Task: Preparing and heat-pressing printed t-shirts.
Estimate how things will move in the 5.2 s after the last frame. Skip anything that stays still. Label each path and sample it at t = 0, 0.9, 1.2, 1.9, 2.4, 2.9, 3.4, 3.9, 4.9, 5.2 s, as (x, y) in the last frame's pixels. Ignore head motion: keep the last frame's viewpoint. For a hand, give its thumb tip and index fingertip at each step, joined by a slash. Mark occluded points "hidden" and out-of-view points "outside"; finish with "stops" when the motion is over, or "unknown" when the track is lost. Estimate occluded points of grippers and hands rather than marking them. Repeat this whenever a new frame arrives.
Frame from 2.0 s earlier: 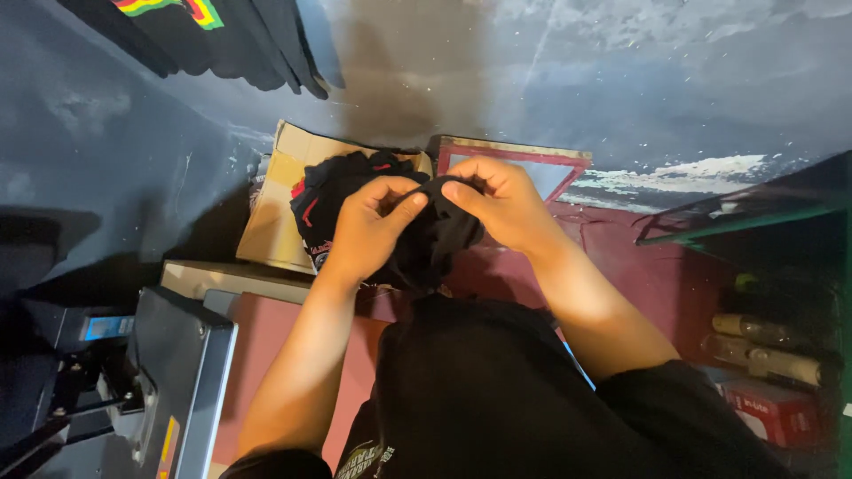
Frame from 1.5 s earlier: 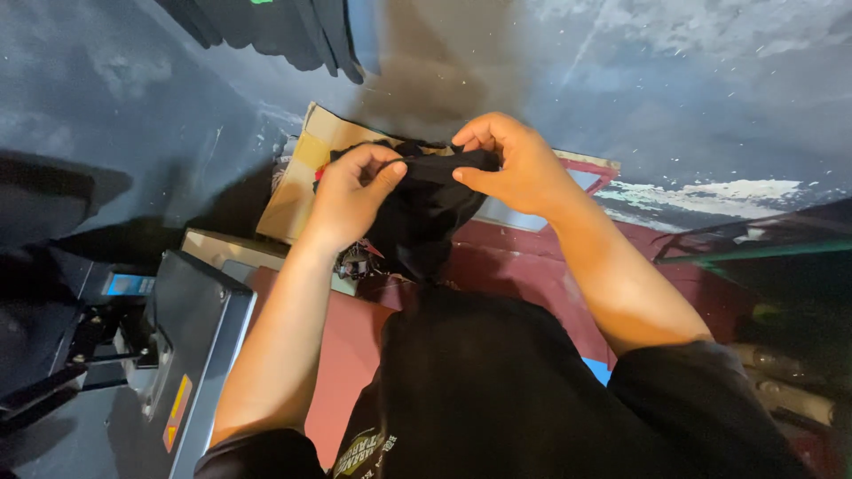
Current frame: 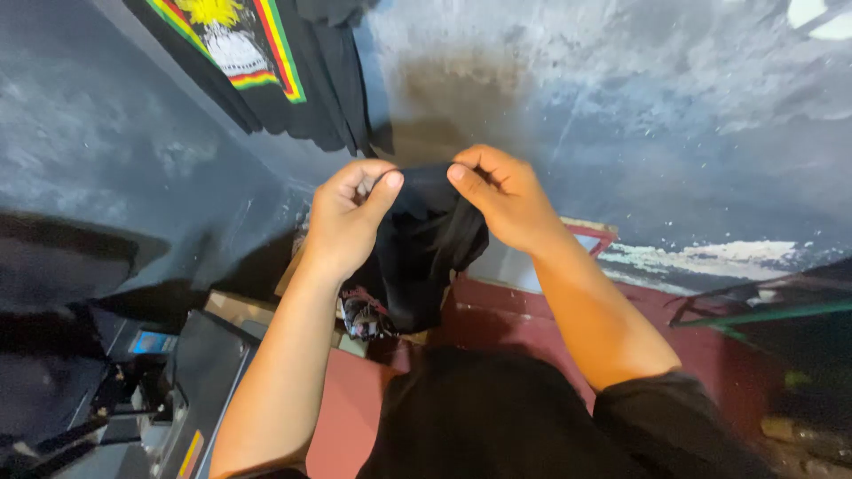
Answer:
black Forever Green t-shirt: (423, 246) (458, 161) (469, 166) (467, 156) (459, 161) (455, 160) (457, 168) (438, 166) (423, 189) (407, 229)
left hand: (397, 179)/(397, 179) (433, 91)/(433, 94) (461, 111)/(458, 111) (453, 117)/(451, 117) (444, 116)/(452, 125) (446, 133)/(443, 137) (450, 145)/(445, 145) (407, 123)/(416, 130) (393, 177)/(391, 179) (389, 209)/(380, 194)
right hand: (455, 174)/(452, 179) (494, 101)/(495, 86) (484, 97)/(480, 92) (476, 112)/(475, 122) (473, 131)/(474, 126) (475, 130)/(470, 134) (467, 139)/(464, 142) (464, 141)/(454, 139) (451, 156)/(450, 155) (403, 210)/(400, 206)

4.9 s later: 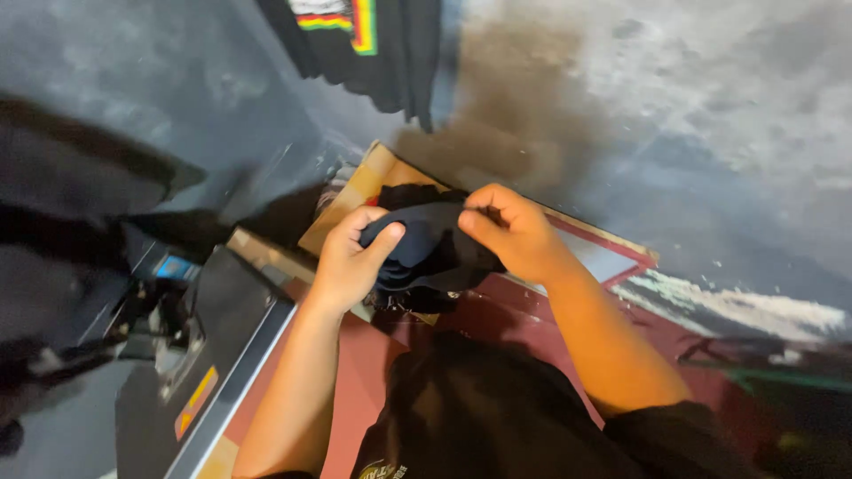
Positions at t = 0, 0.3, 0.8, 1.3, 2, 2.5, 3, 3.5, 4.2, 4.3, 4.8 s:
black Forever Green t-shirt: (429, 250) (405, 289) (334, 343) (180, 451) outside outside outside outside outside outside outside
left hand: (398, 230)/(396, 229) (389, 267)/(381, 248) (316, 355)/(319, 336) outside/(199, 462) outside outside outside outside outside outside outside
right hand: (466, 220)/(466, 217) (405, 263)/(402, 256) (334, 365)/(285, 308) outside/(123, 424) outside outside outside/(257, 469) outside (334, 461)/(326, 443) (329, 455)/(327, 439) (392, 429)/(384, 410)

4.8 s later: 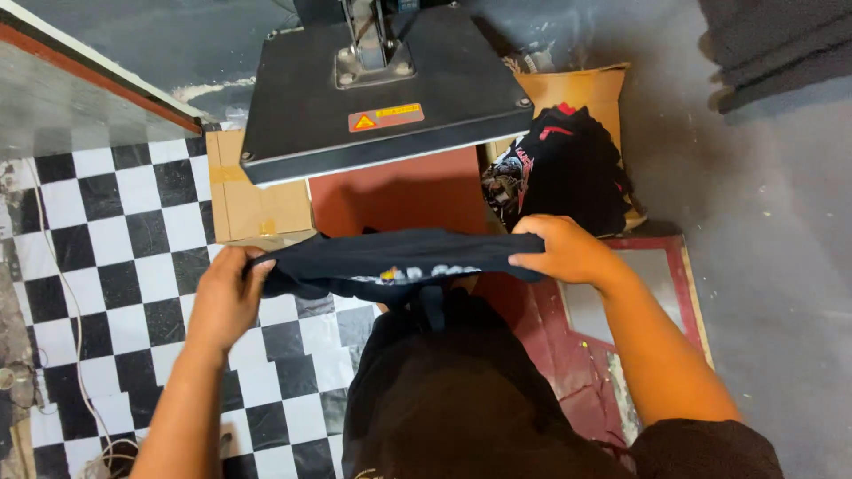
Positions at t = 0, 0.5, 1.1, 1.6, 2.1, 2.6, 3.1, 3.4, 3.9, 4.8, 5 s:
black Forever Green t-shirt: (399, 263) (396, 250) (391, 245) (393, 238) (402, 281) (388, 211) (384, 212) (381, 210) (386, 221) (378, 204) (378, 182)
left hand: (273, 264)/(262, 255) (281, 245)/(271, 245) (298, 223)/(295, 221) (343, 223)/(334, 222) (316, 228)/(313, 230) (297, 161)/(272, 142) (311, 248)/(299, 247) (297, 244)/(307, 248) (280, 260)/(278, 262) (277, 203)/(247, 167) (275, 185)/(234, 163)
right hand: (514, 263)/(519, 244) (501, 210)/(517, 204) (463, 204)/(467, 195) (434, 216)/(441, 206) (473, 214)/(477, 212) (468, 143)/(479, 127) (460, 232)/(472, 226) (472, 234)/(480, 238) (490, 215)/(481, 218) (492, 167)/(496, 121) (479, 145)/(488, 125)

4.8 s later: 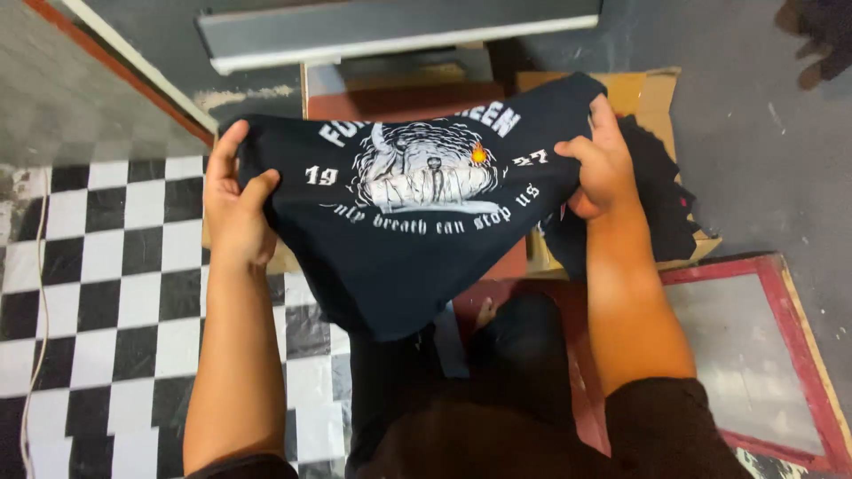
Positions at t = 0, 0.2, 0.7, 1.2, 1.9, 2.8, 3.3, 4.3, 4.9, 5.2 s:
black Forever Green t-shirt: (406, 193) (406, 177) (414, 194) (411, 195) (410, 199) (409, 200) (409, 214) (405, 233) (407, 221) (411, 196)
left hand: (274, 181)/(242, 130) (277, 166)/(230, 136) (320, 263)/(308, 262) (312, 266)/(303, 273) (307, 272)/(289, 272) (315, 278)/(310, 286) (306, 305)/(290, 307) (259, 267)/(262, 257) (222, 197)/(225, 195) (309, 236)/(308, 230)
right hand: (562, 151)/(568, 91) (535, 140)/(544, 121) (534, 217)/(535, 216) (515, 268)/(508, 269) (503, 282)/(523, 293) (507, 256)/(511, 257) (505, 285)/(527, 282) (531, 239)/(532, 224) (559, 180)/(569, 145) (517, 208)/(520, 206)

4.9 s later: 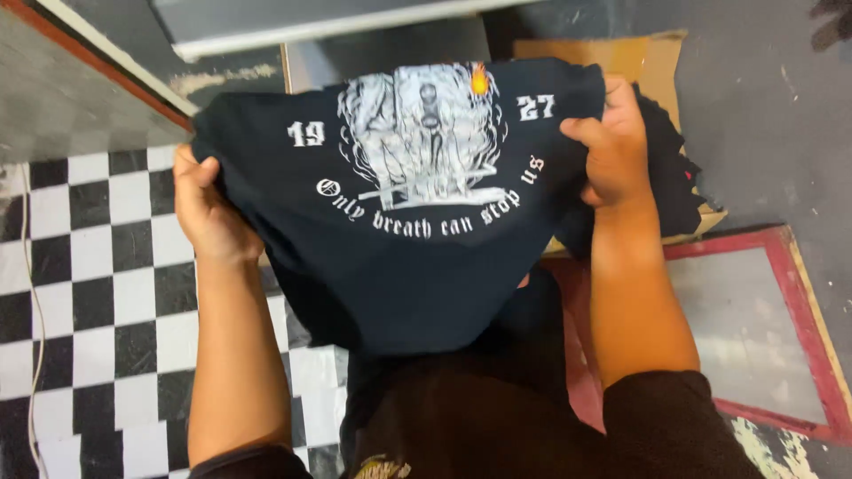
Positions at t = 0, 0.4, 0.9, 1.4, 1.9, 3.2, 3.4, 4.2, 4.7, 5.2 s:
black Forever Green t-shirt: (406, 180) (409, 158) (402, 170) (401, 166) (405, 176) (408, 174) (407, 168) stops
left hand: (208, 162)/(211, 159) (305, 204)/(304, 199) (298, 271)/(292, 273) (286, 292)/(288, 312) (298, 273)/(296, 286) (404, 216)/(384, 177) (380, 213)/(343, 174) (342, 213)/(315, 183) (404, 212)/(397, 177) (405, 213)/(397, 178)
right hand: (566, 128)/(576, 89) (519, 166)/(522, 163) (524, 210)/(520, 205) (515, 230)/(513, 225) (526, 247)/(534, 249) (435, 207)/(443, 170) (463, 188)/(484, 155) (477, 217)/(492, 184) (427, 232)/(428, 199) (424, 180)/(433, 143)

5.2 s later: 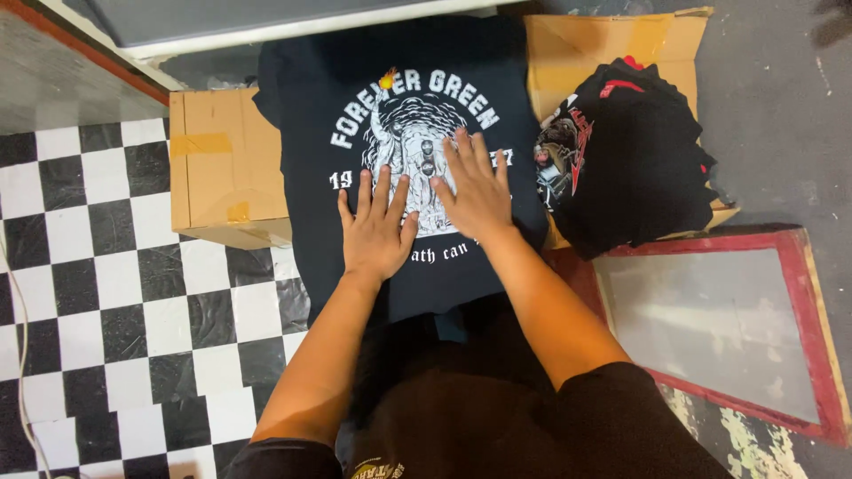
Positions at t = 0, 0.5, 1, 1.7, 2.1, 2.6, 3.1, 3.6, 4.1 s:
black Forever Green t-shirt: (410, 162) (410, 168) (413, 179) (422, 177) (413, 120) (413, 120) (407, 113) (411, 121) (407, 124)
left hand: (413, 214)/(403, 177) (365, 186)/(337, 149) (332, 286)/(300, 259) (353, 328)/(319, 288) (346, 250)/(304, 217) (349, 251)/(308, 224) stops
right hand: (432, 179)/(442, 138) (474, 193)/(495, 155) (516, 252)/(545, 229) (534, 299)/(546, 256) (518, 217)/(536, 178) (520, 218)/(536, 179) (514, 218)/(525, 179) stops

